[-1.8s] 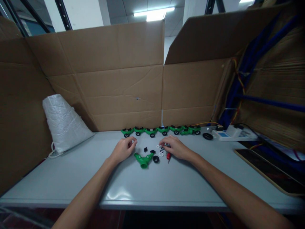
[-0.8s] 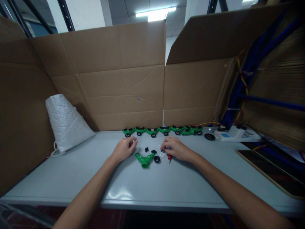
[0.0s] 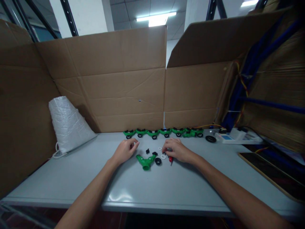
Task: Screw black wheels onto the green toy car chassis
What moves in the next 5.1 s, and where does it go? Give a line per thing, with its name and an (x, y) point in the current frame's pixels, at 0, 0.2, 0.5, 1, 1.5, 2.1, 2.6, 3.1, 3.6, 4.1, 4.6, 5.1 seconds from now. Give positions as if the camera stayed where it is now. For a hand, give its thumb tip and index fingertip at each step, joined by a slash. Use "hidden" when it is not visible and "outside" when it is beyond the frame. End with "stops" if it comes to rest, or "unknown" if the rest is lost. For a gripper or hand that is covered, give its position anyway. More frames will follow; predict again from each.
green toy car chassis: (146, 163) (146, 163) (146, 163) (146, 163) (145, 151) (133, 138) (132, 137) (131, 135) (131, 136) (133, 137) stops
left hand: (139, 143)/(138, 146) (139, 143)/(138, 147) (140, 144)/(138, 147) (149, 164)/(146, 156) (150, 157)/(145, 150) (140, 139)/(136, 141) (139, 138)/(136, 140) (134, 134)/(135, 140) (130, 132)/(134, 142) (134, 134)/(136, 144) stops
right hand: (167, 152)/(163, 154) (166, 151)/(163, 153) (165, 149)/(163, 151) (162, 149)/(161, 151) (162, 148)/(161, 150) (162, 145)/(159, 145) (162, 146)/(159, 145) (162, 146)/(159, 146) (163, 144)/(161, 145) (167, 141)/(166, 143) stops

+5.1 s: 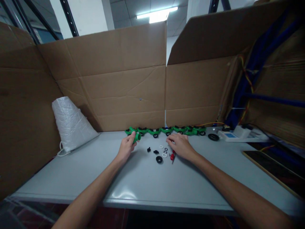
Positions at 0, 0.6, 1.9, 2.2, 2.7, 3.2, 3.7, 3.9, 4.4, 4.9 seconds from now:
green toy car chassis: (136, 135) (140, 139) (141, 141) (142, 143) (142, 142) (142, 143) (142, 142) (142, 142) (138, 138) (139, 142)
left hand: (135, 133)/(137, 142) (143, 138)/(139, 147) (144, 140)/(143, 136) (146, 142)/(146, 138) (146, 143)/(145, 139) (146, 143)/(145, 140) (145, 143)/(145, 140) (145, 142)/(144, 141) (140, 139)/(140, 132) (143, 141)/(142, 138)

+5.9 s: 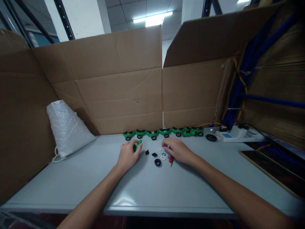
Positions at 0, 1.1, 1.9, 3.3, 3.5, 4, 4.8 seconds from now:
green toy car chassis: (137, 146) (142, 148) (141, 146) (143, 148) (143, 149) (144, 148) (146, 150)
small black plastic part: (154, 155) (157, 155) (164, 140) (165, 137) (164, 139) (164, 139) (162, 144)
left hand: (141, 145)/(140, 145) (142, 142)/(141, 137) (145, 143)/(139, 145) (143, 142)/(141, 148) (143, 142)/(140, 149) (143, 142)/(143, 147) (145, 144)/(148, 144)
right hand: (165, 148)/(164, 149) (159, 157)/(156, 156) (163, 143)/(162, 141) (166, 135)/(164, 138) (165, 136)/(161, 139) (165, 137)/(163, 138) (161, 141)/(162, 145)

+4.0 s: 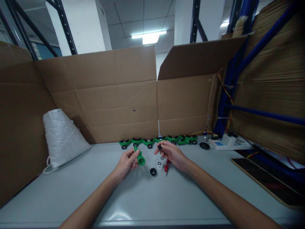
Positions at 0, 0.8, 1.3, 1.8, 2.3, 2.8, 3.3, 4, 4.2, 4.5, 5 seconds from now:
green toy car chassis: (140, 158) (141, 159) (146, 161) (147, 162) (145, 159) (144, 160) (145, 159) (144, 160) stops
small black plastic part: (160, 148) (157, 153) (153, 155) (149, 157) stops
left hand: (139, 151)/(139, 156) (141, 153)/(144, 153) (145, 157)/(147, 153) (145, 157)/(148, 160) (144, 156)/(146, 156) (145, 158)/(144, 154) (145, 159)/(144, 155) (145, 159)/(145, 157) (145, 159)/(145, 156) (146, 160)/(145, 157) (146, 161)/(145, 160)
right hand: (160, 146)/(158, 147) (156, 150)/(157, 154) (152, 153)/(153, 153) (150, 156)/(149, 154) (150, 157)/(151, 155) (149, 156)/(148, 156) (150, 157)/(148, 156) (150, 157)/(149, 157) (150, 157)/(150, 155) (149, 158)/(150, 157) (150, 160)/(150, 159)

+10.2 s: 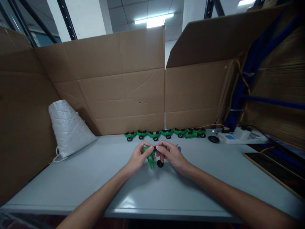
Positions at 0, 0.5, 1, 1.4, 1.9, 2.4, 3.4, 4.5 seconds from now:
green toy car chassis: (150, 155) (153, 156) (153, 155) (153, 154) (146, 146) (146, 146) (136, 143) (143, 144)
small black plastic part: (155, 149) (155, 148) (155, 149) (155, 147) (145, 140) (144, 143) hidden hidden
small black plastic part: hidden hidden hidden hidden (148, 153) (148, 153) (148, 153) (157, 156)
left hand: (153, 148)/(151, 149) (153, 147)/(152, 150) (155, 154)/(154, 147) (155, 154)/(153, 147) (149, 145)/(145, 139) (152, 148)/(148, 144) (145, 142)/(139, 141) (148, 148)/(144, 142)
right hand: (156, 147)/(156, 150) (157, 145)/(157, 149) (157, 145)/(156, 149) (158, 144)/(158, 148) (156, 153)/(155, 153) (158, 149)/(156, 150) (152, 167)/(146, 156) (158, 156)/(156, 157)

